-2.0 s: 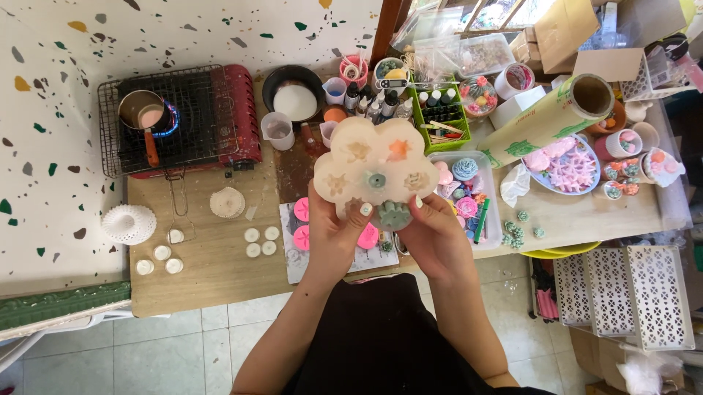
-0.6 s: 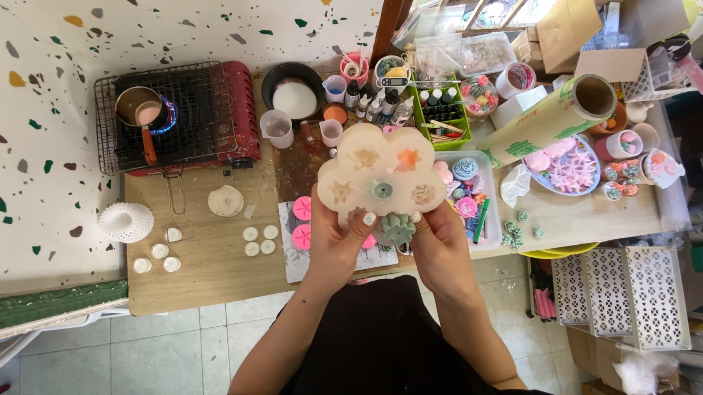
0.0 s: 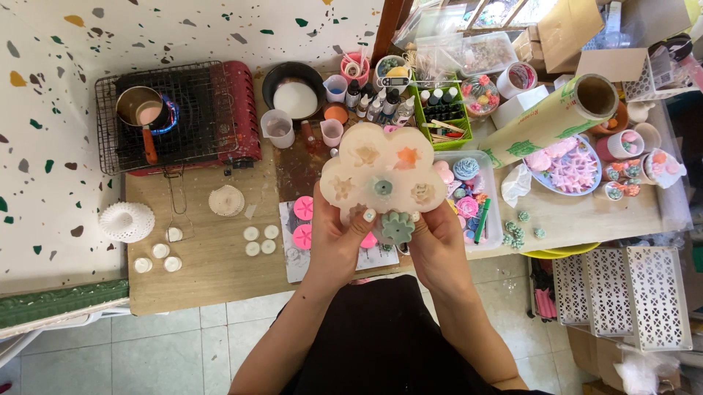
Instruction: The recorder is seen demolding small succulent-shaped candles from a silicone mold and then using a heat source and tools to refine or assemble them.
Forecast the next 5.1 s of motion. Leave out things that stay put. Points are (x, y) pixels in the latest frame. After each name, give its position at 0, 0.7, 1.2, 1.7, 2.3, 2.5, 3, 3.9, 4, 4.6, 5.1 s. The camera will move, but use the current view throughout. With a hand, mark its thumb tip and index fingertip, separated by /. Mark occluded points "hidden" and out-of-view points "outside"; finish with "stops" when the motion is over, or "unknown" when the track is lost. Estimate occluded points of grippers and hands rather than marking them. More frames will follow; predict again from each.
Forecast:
flower-shaped translucent silicone mold: (383, 176) (381, 174) (383, 171) (383, 173) (386, 174) (383, 176) (349, 171) (309, 185) (313, 185) (333, 184) (324, 176)
larger green succulent candle: (397, 227) (387, 224) hidden hidden (417, 217) (439, 200) (443, 193) (383, 250) (378, 253) (393, 235) (412, 211)
small round green succulent candle: (383, 187) (382, 182) (388, 178) (390, 178) (390, 179) (387, 178) (351, 170) (309, 182) (314, 183) (333, 181) (325, 175)
left hand: (373, 210)/(350, 172) (364, 203)/(349, 176) (370, 203)/(350, 177) (371, 202)/(355, 178) (373, 203)/(356, 178) (374, 206)/(353, 183) (343, 195)/(324, 182) (303, 203)/(287, 197) (307, 203)/(292, 199) (326, 202)/(309, 195) (320, 198)/(302, 191)
right hand: (413, 210)/(409, 184) (405, 225)/(446, 170) (397, 226)/(380, 215) (401, 228)/(387, 218) (409, 225)/(418, 211) (417, 221)/(447, 193) (428, 209)/(456, 185) (380, 257)/(384, 242) (377, 262)/(381, 247) (379, 260)/(383, 241) (404, 219)/(421, 202)

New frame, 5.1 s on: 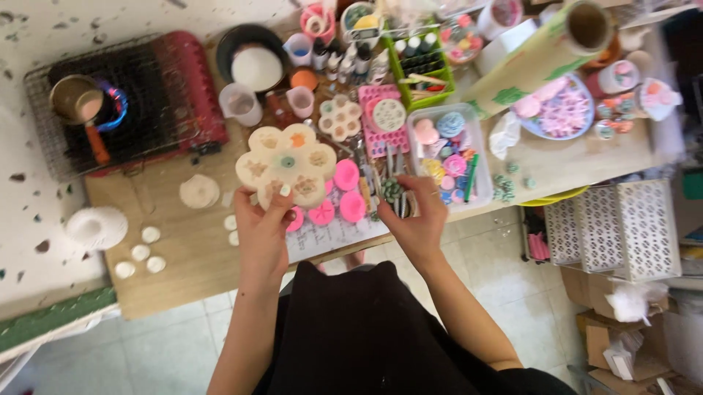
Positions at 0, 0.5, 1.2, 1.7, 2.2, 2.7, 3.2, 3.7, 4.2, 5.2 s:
flower-shaped translucent silicone mold: (287, 165) (306, 162) (302, 164) (309, 167) (348, 190) (362, 195) (366, 207) (357, 216) (363, 202) (368, 193)
larger green succulent candle: (390, 191) (419, 231) (399, 179) (371, 224) hidden hidden hidden hidden hidden (365, 244)
small round green succulent candle: (288, 162) (306, 160) (303, 161) (310, 165) (351, 194) (365, 210) (369, 217) (360, 222) (366, 210) hidden
left hand: (284, 190)/(265, 183) (299, 185)/(283, 180) (299, 189)/(278, 181) (305, 197)/(284, 181) (340, 231)/(308, 182) (353, 213)/(345, 185) (343, 210)/(352, 189) (348, 186)/(340, 176) (355, 203)/(347, 181) (365, 206)/(354, 177)
right hand: (383, 200)/(399, 180) (391, 238)/(442, 218) (386, 192)/(406, 169) (364, 232)/(363, 217) (402, 182)/(401, 183) (377, 209)/(380, 177) (400, 202)/(376, 179) (366, 228)/(365, 188) (386, 198)/(383, 184) (376, 203)/(390, 160)

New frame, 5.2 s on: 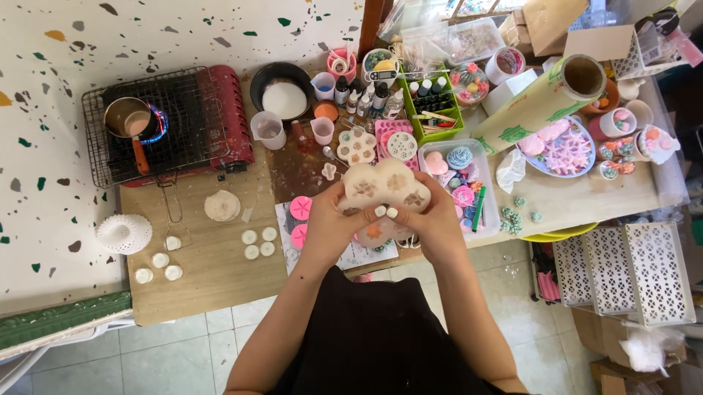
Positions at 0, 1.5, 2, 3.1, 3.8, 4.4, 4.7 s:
flower-shaped translucent silicone mold: (383, 200) (378, 218) (375, 223) (314, 188) (333, 175) (360, 153) (360, 158)
small round green succulent candle: hidden (386, 219) (387, 228) (425, 166) (390, 230) (395, 251) (382, 265)
left hand: (380, 209)/(371, 185) (366, 200)/(375, 195) (367, 200)/(380, 199) (296, 184)/(304, 183) (331, 179)/(326, 169) (353, 155)/(350, 152) (350, 156)/(349, 157)
right hand: (391, 208)/(403, 173) (396, 228)/(411, 170) (397, 244)/(385, 217) (442, 161)/(413, 163) (396, 224)/(384, 230) (405, 254)/(396, 255) (387, 258)/(382, 266)

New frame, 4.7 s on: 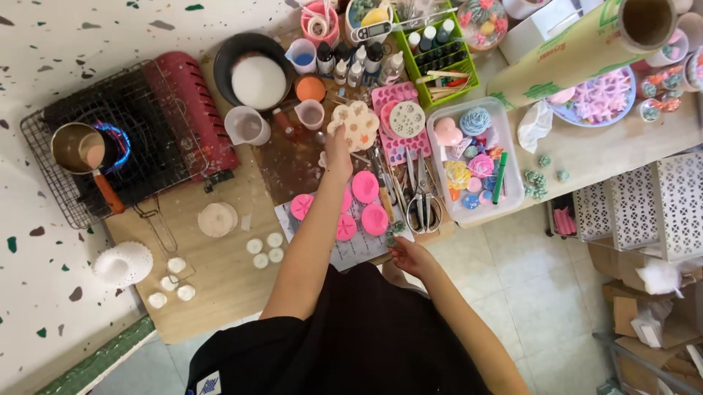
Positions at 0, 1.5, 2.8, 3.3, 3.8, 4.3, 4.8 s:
flower-shaped translucent silicone mold: (354, 125) (343, 105) stops
small round green succulent candle: (391, 242) hidden hidden (382, 226) stops
left hand: (341, 126)/(340, 125) (366, 187)/(381, 178) (392, 223)/(382, 200) (341, 227)/(331, 212) (267, 296)/(239, 295) (221, 324)/(197, 328) (141, 238)/(134, 235)
right hand: (396, 234)/(391, 242) (391, 219)/(393, 194) (506, 235)/(506, 235) (527, 187)/(521, 189) (406, 173)/(405, 176) (378, 151)/(386, 147) (219, 178)/(217, 168)

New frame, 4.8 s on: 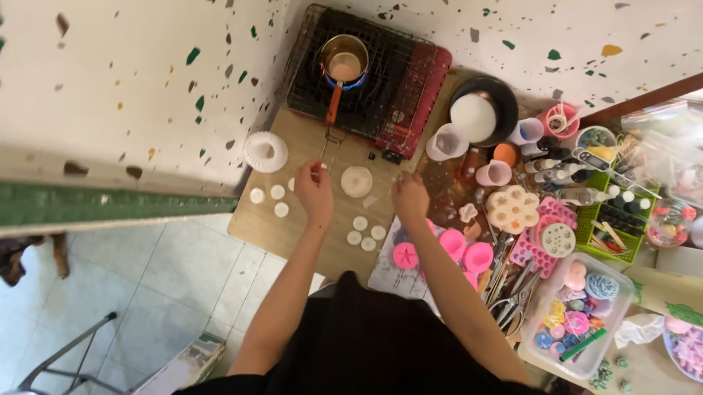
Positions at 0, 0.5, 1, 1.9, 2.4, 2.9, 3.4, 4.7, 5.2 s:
small steel saucepan with wooden handle: (344, 59) (352, 66) (351, 65) outside (362, 63) (364, 84) stops
black stove control knob: (392, 157) (399, 168) (399, 170) (402, 170) (402, 170) (402, 170) (402, 170) (402, 170) hidden
left hand: (324, 170)/(321, 163) (347, 113)/(348, 124) (340, 113)/(344, 124) outside/(300, 24) (334, 112)/(340, 119) (343, 127)/(346, 130) (335, 126)/(336, 130) (307, 146)/(312, 147) (332, 143)/(329, 133)
right hand: (396, 181)/(400, 174) (391, 170)/(403, 179) (390, 171)/(405, 179) (386, 179)/(399, 178) (404, 211)/(410, 206) (436, 275)/(438, 267) (526, 290)/(529, 287) (528, 293)/(533, 303) (405, 116)/(404, 103)

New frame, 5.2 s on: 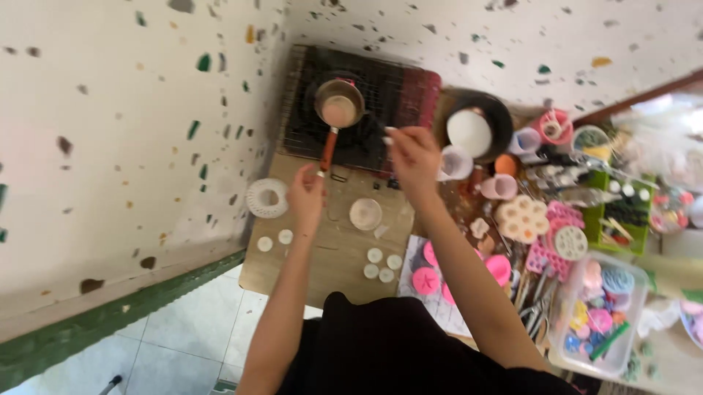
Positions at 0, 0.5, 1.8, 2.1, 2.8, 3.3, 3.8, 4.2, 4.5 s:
thin metal stirring tool: (376, 123) (338, 111) (344, 105) (342, 112) (341, 103) (339, 100) (340, 113) stops
left hand: (318, 174)/(313, 163) (321, 180)/(316, 169) (318, 195)/(316, 183) (315, 197)/(313, 186) (310, 206)/(308, 195) (304, 213)/(302, 202) (298, 215)/(295, 204) (295, 219)/(294, 207) (292, 220)/(290, 207)
right hand: (393, 143)/(390, 130) (356, 123)/(352, 115) (355, 118)/(351, 112) (357, 119)/(354, 114) (350, 117)/(347, 112) (350, 113)/(348, 107) (352, 116)/(352, 113) (350, 122)/(346, 114) (352, 118)/(353, 118)

